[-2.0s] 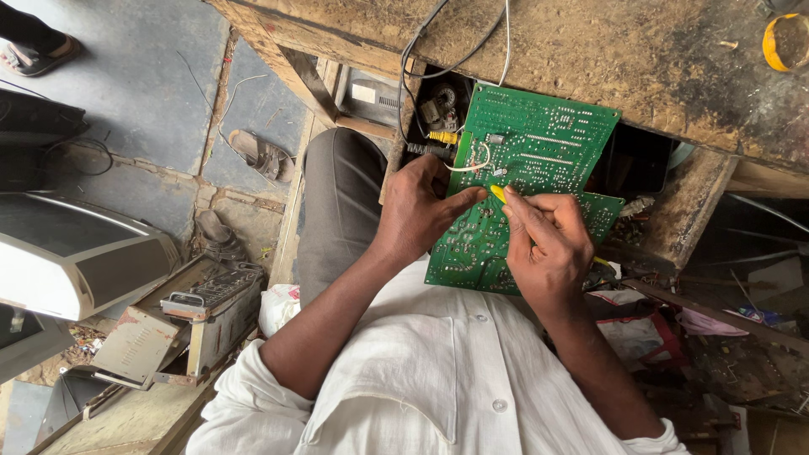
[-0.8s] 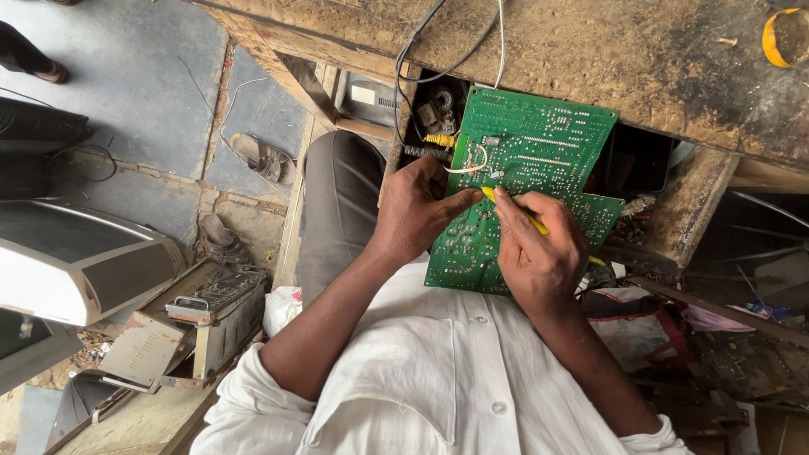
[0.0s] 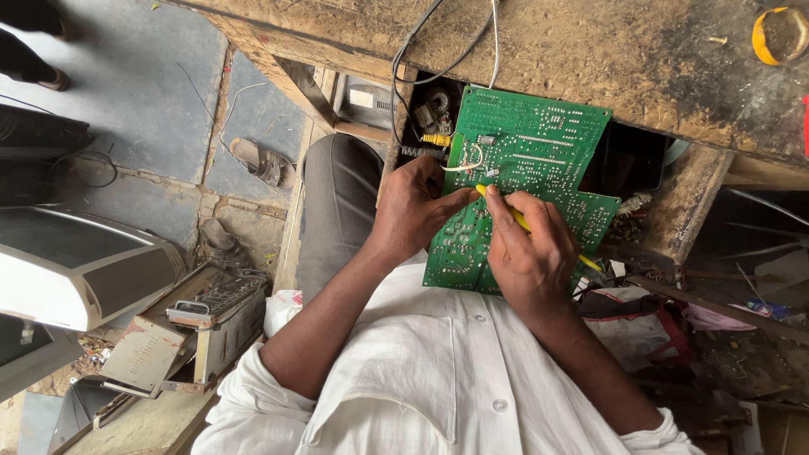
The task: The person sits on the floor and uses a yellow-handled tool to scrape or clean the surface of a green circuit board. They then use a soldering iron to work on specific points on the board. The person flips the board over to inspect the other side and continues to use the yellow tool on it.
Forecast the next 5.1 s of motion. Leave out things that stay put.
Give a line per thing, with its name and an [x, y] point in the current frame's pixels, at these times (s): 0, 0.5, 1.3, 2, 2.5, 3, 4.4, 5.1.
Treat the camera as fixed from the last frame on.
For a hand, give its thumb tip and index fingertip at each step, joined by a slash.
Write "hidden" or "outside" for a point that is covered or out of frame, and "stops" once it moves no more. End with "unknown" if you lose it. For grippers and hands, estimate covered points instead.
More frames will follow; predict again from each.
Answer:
large green circuit board: [512, 191] [519, 199] [633, 144] [588, 32] outside outside outside outside
yellow-handled tool: [523, 222] [624, 251] outside [582, 206] [537, 162] [573, 209] stops
small yellow and black electronic component: hidden hidden hidden hidden hidden [466, 135] [508, 183] [540, 174]
left hand: [474, 194]/[438, 196] [469, 187]/[440, 197] [434, 82]/[428, 90] unknown
right hand: [497, 207]/[489, 186] [595, 230]/[633, 212] [747, 203]/outside [578, 203]/[579, 176] [500, 162]/[509, 138] [453, 148]/[472, 133] [504, 191]/[520, 183] [524, 175]/[543, 165]

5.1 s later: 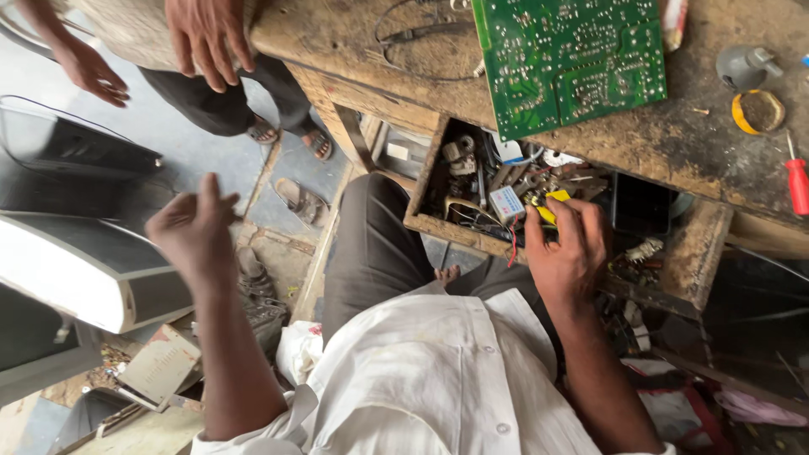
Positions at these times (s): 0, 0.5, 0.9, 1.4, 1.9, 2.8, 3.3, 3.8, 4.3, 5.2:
small yellow and black electronic component: [546, 208] [566, 206] [525, 233] [525, 244] [544, 238] [532, 235] [541, 238] [555, 241] [547, 247] [645, 340]
left hand: [219, 186]/[208, 186] [220, 183]/[287, 99] [510, 258]/[516, 223] [513, 251]/[516, 244] [492, 207]/[479, 194] [518, 242]/[528, 230] [517, 241]/[531, 230] [539, 265]/[549, 229] [540, 263]/[553, 230] [530, 270]/[531, 268]
right hand: [533, 211]/[549, 202] [562, 219]/[567, 209] [528, 240]/[538, 228] [521, 253]/[529, 239] [538, 247]/[554, 230] [525, 248]/[546, 231] [546, 250]/[553, 226] [571, 250]/[559, 230] [550, 263]/[556, 239] [649, 352]/[653, 343]

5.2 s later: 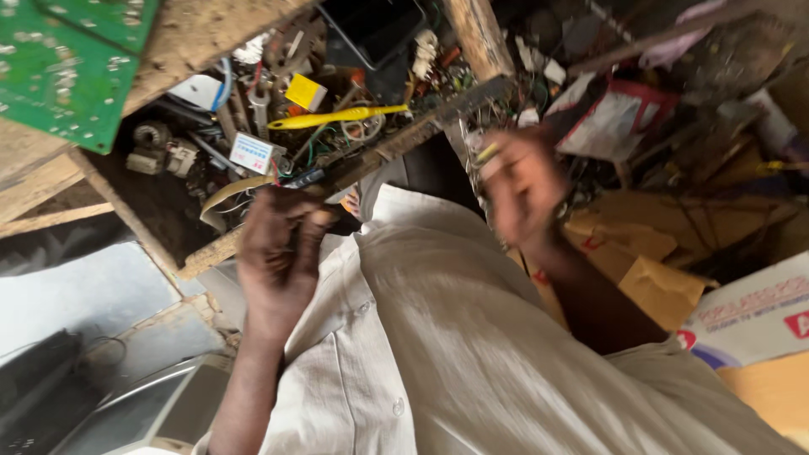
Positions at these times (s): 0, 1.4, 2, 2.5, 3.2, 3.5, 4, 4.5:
left hand: [321, 212]/[318, 211] [246, 173]/[232, 176] [265, 170]/[260, 175] [321, 226]/[270, 186] [287, 268]/[215, 244] [270, 266]/[198, 242] [252, 250]/[184, 220] [250, 252]/[217, 226]
right hand: [498, 162]/[494, 150] [756, 46]/[751, 56] [601, 109]/[600, 123] [574, 63]/[599, 50] [532, 82]/[577, 39] [460, 117]/[478, 85] [370, 109]/[363, 72] [377, 117]/[369, 83]

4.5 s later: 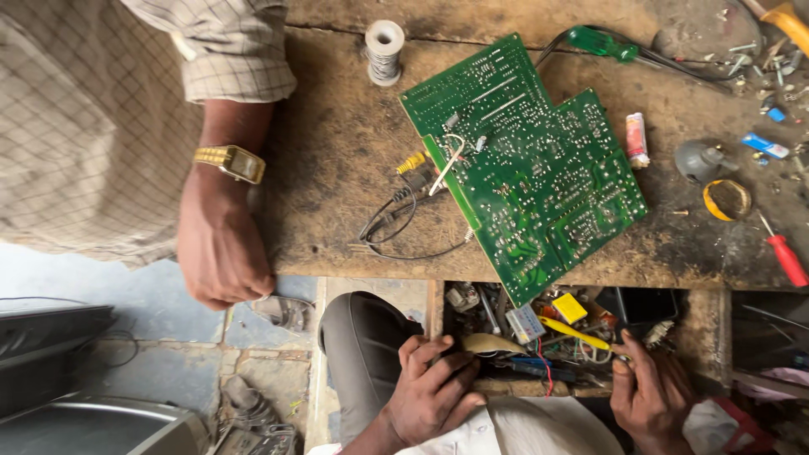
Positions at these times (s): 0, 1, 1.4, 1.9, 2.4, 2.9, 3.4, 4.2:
large green circuit board: [521, 167] [526, 175] [537, 223] [546, 235] [535, 236] [533, 235] [537, 244] [521, 291]
left hand: [482, 398]/[475, 365] [502, 270]/[465, 224] [480, 326]/[464, 283] [481, 333]/[466, 297] [476, 338]/[460, 299] [479, 338]/[461, 299] [462, 338]/[446, 300] [414, 320]/[383, 282]
right hand: [621, 355]/[627, 331] [627, 354]/[645, 334] [627, 349]/[644, 331] [633, 360]/[658, 330] [692, 407]/[742, 303] [611, 314]/[661, 281] [609, 329]/[647, 291] [604, 350]/[618, 331]

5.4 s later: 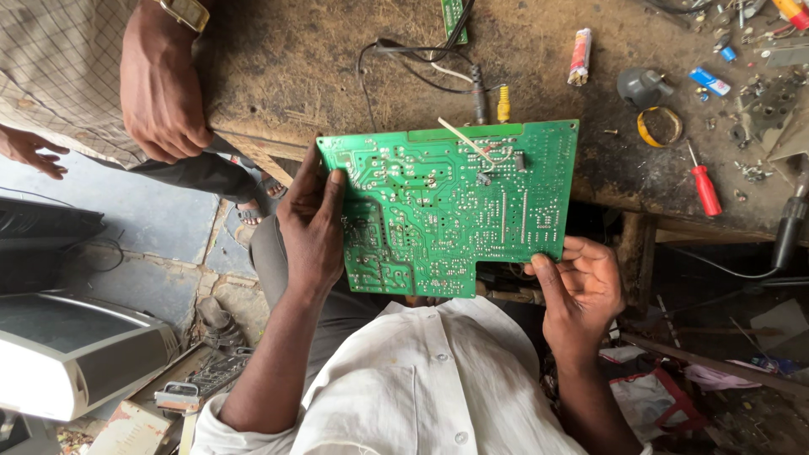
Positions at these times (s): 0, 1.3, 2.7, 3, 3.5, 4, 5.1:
large green circuit board: [445, 206] [456, 207] [419, 238] [425, 236] [432, 242] [441, 268] [443, 286]
yellow-handled tool: [512, 252] [512, 252] [512, 252] [524, 288] [535, 288] [602, 310] [582, 241]
left hand: [339, 175]/[320, 139] [371, 158]/[352, 111] [330, 190]/[323, 157] [339, 192]/[333, 160] [345, 205]/[338, 172] [363, 226]/[354, 198] [376, 239]/[364, 219]
right hand: [539, 257]/[561, 239] [530, 262]/[552, 240] [475, 330]/[489, 318] [511, 296]/[518, 282] [526, 287]/[536, 286] [582, 303]/[589, 297] [547, 242]/[553, 230]

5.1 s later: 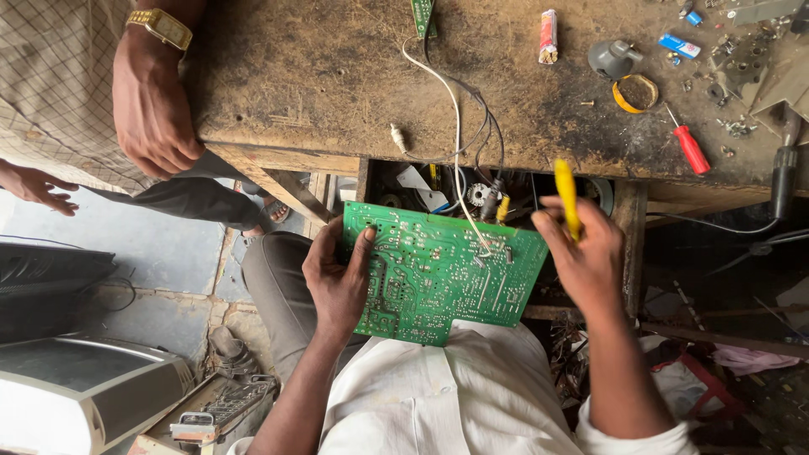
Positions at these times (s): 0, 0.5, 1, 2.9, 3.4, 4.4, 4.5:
large green circuit board: [440, 273] [434, 273] [445, 269] [431, 272] [441, 258] [409, 261] [408, 262]
yellow-handled tool: [570, 209] [523, 189] [522, 172] [686, 38] [557, 251] [503, 260] [504, 255]
dark cable with yellow plug: [484, 133] [488, 139] [477, 107] [463, 19] hidden hidden hidden
left hand: [368, 233]/[356, 215] [368, 233]/[357, 221] [374, 232]/[361, 214] [362, 235]/[350, 218] [367, 206]/[363, 202] [338, 237]/[322, 215] [334, 241]/[318, 220]
right hand: [539, 219]/[544, 207] [499, 215]/[496, 209] [506, 199]/[507, 199] outside [532, 261]/[539, 254] [491, 266]/[500, 241] [490, 265]/[500, 243]

